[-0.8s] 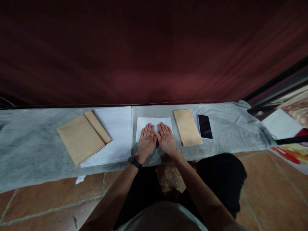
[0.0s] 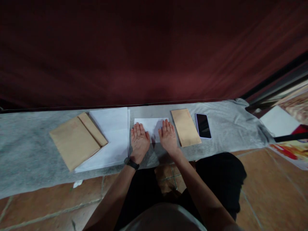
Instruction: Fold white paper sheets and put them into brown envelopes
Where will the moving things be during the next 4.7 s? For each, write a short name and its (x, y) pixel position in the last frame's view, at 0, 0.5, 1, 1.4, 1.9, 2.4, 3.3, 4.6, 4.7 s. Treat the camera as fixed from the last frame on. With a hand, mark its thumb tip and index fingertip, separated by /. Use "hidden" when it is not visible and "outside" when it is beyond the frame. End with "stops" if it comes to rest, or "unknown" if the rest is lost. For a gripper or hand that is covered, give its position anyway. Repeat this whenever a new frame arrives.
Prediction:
left hand: (147, 133)/(142, 123) (151, 128)/(151, 119) (147, 127)/(142, 119) (146, 129)/(140, 121) (145, 136)/(138, 128) (141, 137)/(132, 130) (139, 133)/(138, 133) (144, 137)/(137, 128) (144, 139)/(135, 128)
right hand: (159, 131)/(163, 122) (151, 125)/(152, 119) (154, 126)/(158, 118) (157, 127)/(163, 119) (160, 133)/(166, 124) (162, 142)/(165, 132) (149, 146)/(150, 135) (161, 137)/(158, 138) (160, 142)/(157, 145)

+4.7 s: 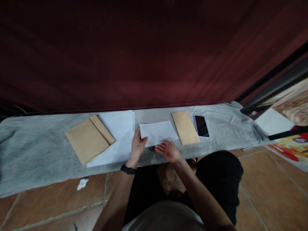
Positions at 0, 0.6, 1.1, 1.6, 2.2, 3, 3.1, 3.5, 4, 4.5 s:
left hand: (147, 137)/(140, 129) (154, 139)/(153, 132) (155, 135)/(152, 127) (155, 132)/(152, 125) (157, 133)/(153, 125) (153, 145)/(151, 135) (153, 145)/(151, 135) unknown
right hand: (162, 140)/(160, 143) (158, 143)/(155, 135) (161, 136)/(162, 128) (164, 135)/(167, 127) (164, 135)/(167, 127) (163, 141)/(163, 132) (162, 143)/(162, 135) (168, 142)/(171, 134) (169, 137)/(174, 132) (170, 137)/(172, 137)

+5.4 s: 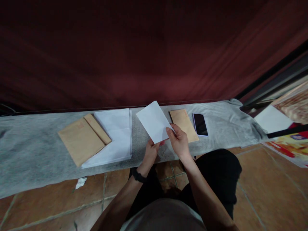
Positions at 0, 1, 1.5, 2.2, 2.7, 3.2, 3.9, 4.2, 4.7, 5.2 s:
folded white paper sheet: (155, 122) (149, 140) (151, 144) (156, 140) (156, 134) stops
left hand: (162, 139)/(162, 135) (149, 157)/(152, 151) (140, 160)/(151, 152) (145, 153)/(152, 148) (146, 141)/(146, 141) (146, 141)/(146, 138) (145, 137)/(145, 136) (145, 137)/(145, 135) (160, 139)/(158, 131) (153, 139)/(148, 130)
right hand: (167, 129)/(164, 127) (160, 148)/(154, 146) (165, 154)/(160, 147) (171, 150)/(166, 143) (168, 138)/(169, 131) (167, 136)/(168, 131) (165, 131)/(167, 127) (161, 135)/(160, 128) (160, 136)/(159, 128) (159, 135)/(159, 127)

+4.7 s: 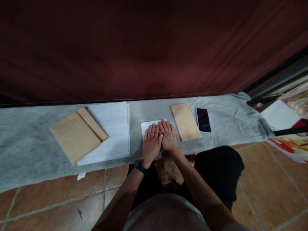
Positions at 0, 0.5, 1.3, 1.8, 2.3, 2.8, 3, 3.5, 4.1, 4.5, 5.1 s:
left hand: (161, 136)/(158, 127) (153, 135)/(148, 125) (149, 138)/(146, 127) (151, 137)/(146, 126) (158, 135)/(155, 126) (158, 134)/(155, 124) (154, 133)/(150, 123) (152, 136)/(146, 126) (151, 136)/(147, 126) (152, 136)/(146, 126) (164, 136)/(163, 126)
right hand: (160, 133)/(160, 123) (159, 132)/(160, 123) (151, 137)/(151, 128) (160, 135)/(162, 125) (161, 135)/(163, 125) (161, 135)/(163, 125) (161, 134)/(163, 124) (163, 133)/(168, 124) (155, 140)/(157, 130) (162, 139)/(166, 128) (165, 139)/(165, 129)

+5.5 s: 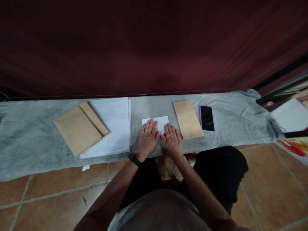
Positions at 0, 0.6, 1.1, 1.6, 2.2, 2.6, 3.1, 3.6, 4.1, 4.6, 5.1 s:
left hand: (158, 133)/(156, 122) (157, 135)/(156, 124) (155, 134)/(154, 123) (151, 137)/(147, 126) (156, 137)/(154, 126) (159, 131)/(157, 121) (153, 131)/(150, 121) (151, 131)/(147, 121) (147, 133)/(146, 124) (151, 132)/(147, 124) (153, 133)/(149, 123)
right hand: (164, 136)/(166, 126) (160, 132)/(161, 124) (156, 131)/(157, 122) (162, 131)/(165, 121) (164, 132)/(167, 122) (164, 132)/(167, 122) (160, 130)/(163, 121) (159, 130)/(162, 120) (162, 131)/(166, 121) (156, 142)/(157, 129) (164, 128)/(160, 129)

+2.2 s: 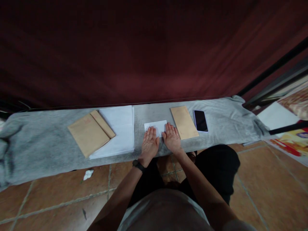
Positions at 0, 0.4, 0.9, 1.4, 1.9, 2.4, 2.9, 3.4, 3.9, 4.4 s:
folded white paper sheet: (156, 130) (156, 129) (156, 129) (156, 130) (156, 129) (157, 130) (159, 124) (157, 128) stops
left hand: (157, 138)/(155, 129) (159, 133)/(157, 125) (154, 133)/(151, 125) (153, 133)/(149, 124) (149, 135)/(148, 127) (152, 132)/(148, 127) (154, 134)/(150, 126) (148, 132)/(146, 122) (160, 140)/(155, 131) (154, 141)/(148, 132)
right hand: (163, 133)/(166, 125) (163, 134)/(166, 125) (160, 132)/(162, 124) (159, 133)/(161, 124) (162, 133)/(165, 124) (157, 142)/(158, 131) (163, 129)/(160, 131) (158, 138)/(157, 130) (160, 139)/(159, 130) (163, 138)/(166, 129)

